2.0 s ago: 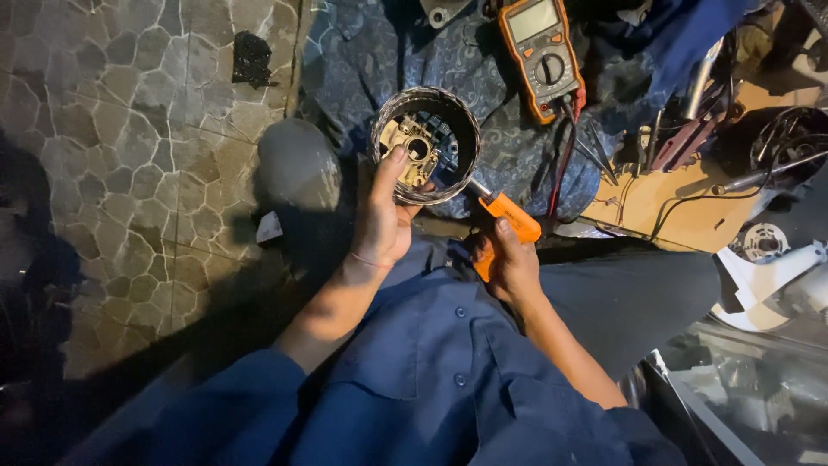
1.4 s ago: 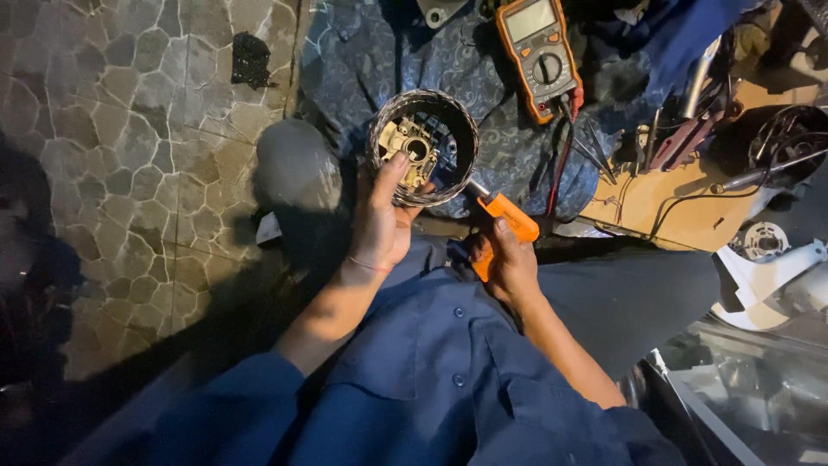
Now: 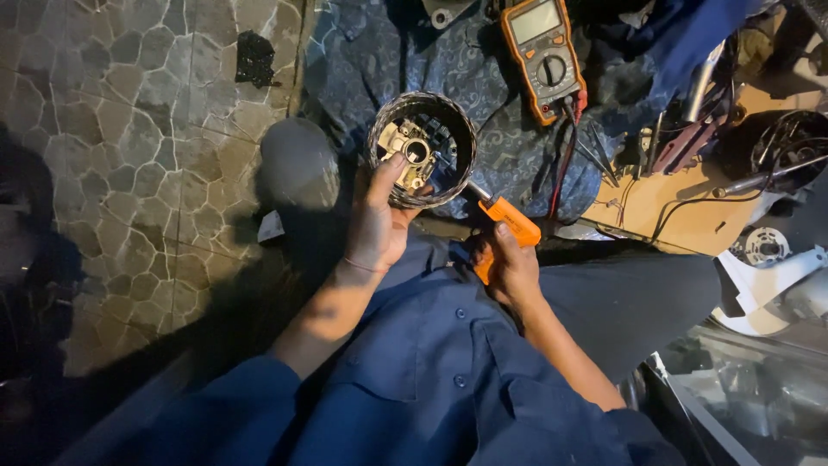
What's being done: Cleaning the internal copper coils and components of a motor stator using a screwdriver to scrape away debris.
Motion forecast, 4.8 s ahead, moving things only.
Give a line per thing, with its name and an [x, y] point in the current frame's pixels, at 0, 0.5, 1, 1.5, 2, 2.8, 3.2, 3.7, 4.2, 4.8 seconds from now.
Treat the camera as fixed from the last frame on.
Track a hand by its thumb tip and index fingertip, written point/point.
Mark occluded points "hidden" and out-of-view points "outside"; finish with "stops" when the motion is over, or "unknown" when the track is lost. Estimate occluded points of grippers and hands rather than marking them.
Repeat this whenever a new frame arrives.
orange soldering gun: [510, 223] [509, 223] [508, 223] [511, 224] [511, 225] [573, 245] [618, 237] outside outside outside
left hand: [402, 149]/[384, 149] [402, 152]/[384, 158] [400, 146]/[384, 153] [401, 148]/[384, 154] [401, 147]/[384, 155] [388, 141]/[390, 142] [401, 154]/[397, 145] [410, 170]/[409, 138] [416, 177]/[417, 144] [407, 182]/[411, 158]
right hand: [500, 226]/[502, 221] [501, 227]/[503, 224] [500, 224]/[496, 219] [502, 226]/[503, 220] [503, 227]/[507, 224] [552, 252]/[568, 244] [579, 229]/[593, 224] [788, 194]/outside outside outside

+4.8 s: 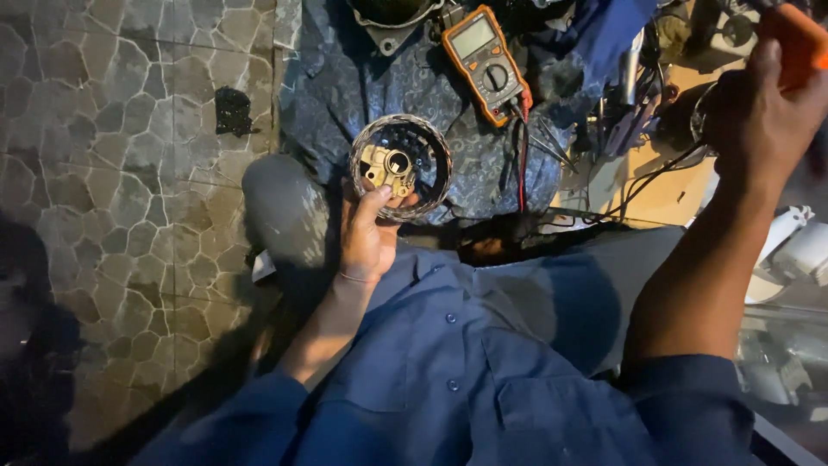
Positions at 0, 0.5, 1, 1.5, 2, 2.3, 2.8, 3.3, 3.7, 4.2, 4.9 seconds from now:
round motor stator with copper coils: [401, 167] [401, 168] [404, 169] [404, 170] [409, 174] [407, 181] [405, 183] [398, 182] [401, 183] [408, 179] [419, 166]
orange soldering gun: [796, 41] [759, 38] [738, 64] stops
thin metal scraping tool: [554, 148] [554, 148] [566, 153] [493, 171] [434, 186] [432, 188] [435, 189] [430, 186] [433, 186] hidden hidden
left hand: [384, 192]/[384, 170] [380, 189]/[386, 164] [391, 179]/[375, 171] [395, 182]/[378, 173] [399, 185]/[380, 174] [397, 192]/[379, 186] [396, 195]/[377, 199] [385, 194]/[373, 187] [387, 194]/[375, 179] [405, 202]/[379, 181] [412, 185]/[389, 162]
right hand: [770, 51]/[777, 16] [737, 48]/[746, 28] [552, 159]/[564, 126] [537, 195]/[530, 198] [447, 213]/[444, 206] [446, 206]/[440, 205] [441, 206]/[441, 215] [443, 202]/[438, 203] [447, 203]/[442, 200] [450, 198]/[455, 200] [457, 189]/[462, 194]

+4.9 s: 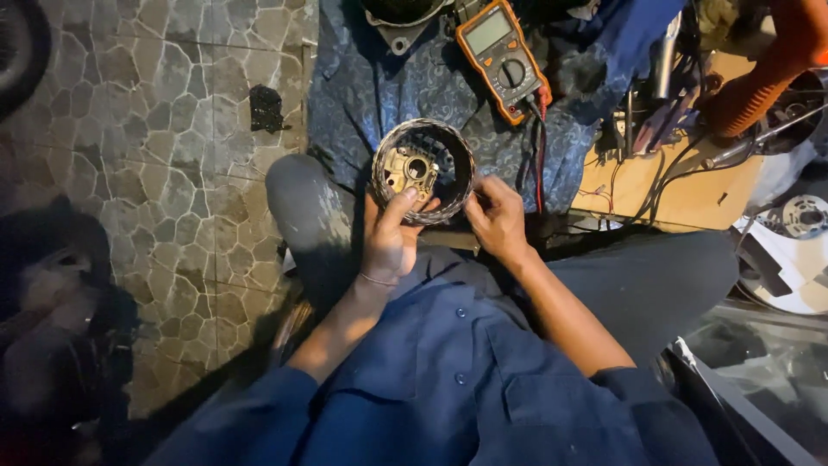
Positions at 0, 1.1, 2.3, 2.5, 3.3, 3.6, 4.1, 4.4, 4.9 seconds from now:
round motor stator with copper coils: [423, 171] [416, 178] [406, 176] [405, 177] [405, 179] [408, 180] [395, 180] stops
thin metal scraping tool: hidden [455, 186] hidden hidden [444, 186] [447, 188] [437, 190] stops
left hand: [415, 191]/[394, 167] [402, 187]/[389, 181] [389, 185]/[386, 179] [386, 187]/[387, 178] [390, 190]/[388, 181] [391, 191]/[388, 183] [363, 175]/[375, 173] [356, 175]/[382, 174] [348, 167]/[380, 176]
right hand: [465, 193]/[469, 198] [463, 192]/[459, 193] [459, 191]/[449, 187] [461, 192]/[452, 189] [457, 193]/[446, 187] [458, 191]/[445, 188] [460, 206]/[441, 194] [457, 206]/[448, 191] [460, 212]/[453, 202]

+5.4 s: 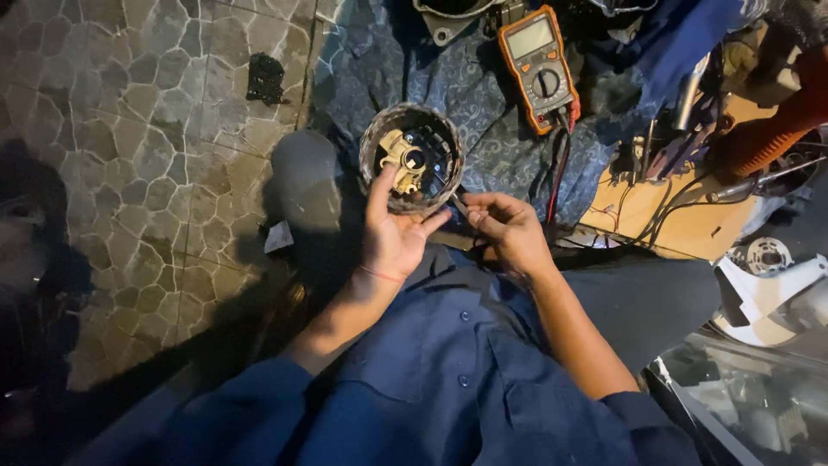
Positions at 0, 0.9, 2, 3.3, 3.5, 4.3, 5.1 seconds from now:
round motor stator with copper coils: [411, 159] [422, 171] [484, 167] [461, 148] [448, 145] [457, 138] [474, 156]
thin metal scraping tool: [458, 202] [448, 213] hidden [467, 172] [461, 168] hidden [478, 172]
left hand: [384, 155]/[407, 165] [391, 175]/[404, 181] [480, 226]/[421, 157] [449, 188]/[427, 174] [439, 184]/[417, 172] [447, 190]/[406, 145] [465, 199]/[438, 175]
right hand: [472, 215]/[471, 200] [455, 230]/[464, 211] [455, 234]/[455, 229] [479, 208]/[479, 204] [480, 208]/[483, 199] [464, 182]/[474, 164] [486, 213]/[493, 193]

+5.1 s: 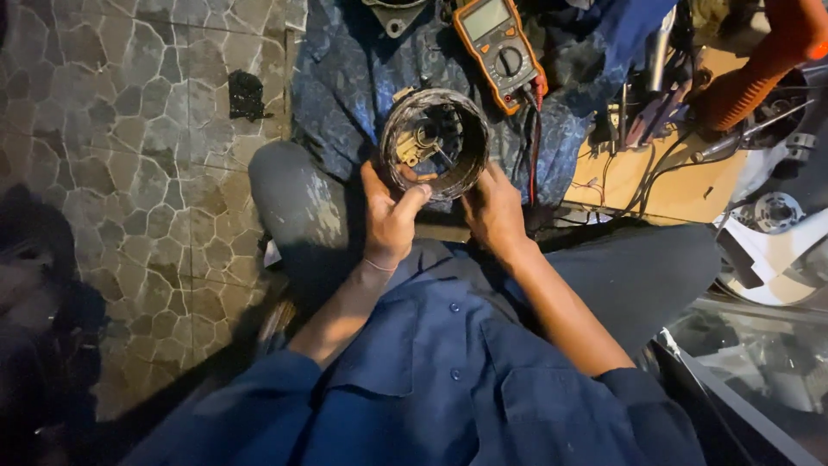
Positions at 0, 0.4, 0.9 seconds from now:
round motor stator with copper coils: [433, 142] [413, 118] [407, 116]
left hand: [430, 186]/[401, 165] [404, 152]/[386, 131] [400, 155]/[383, 141]

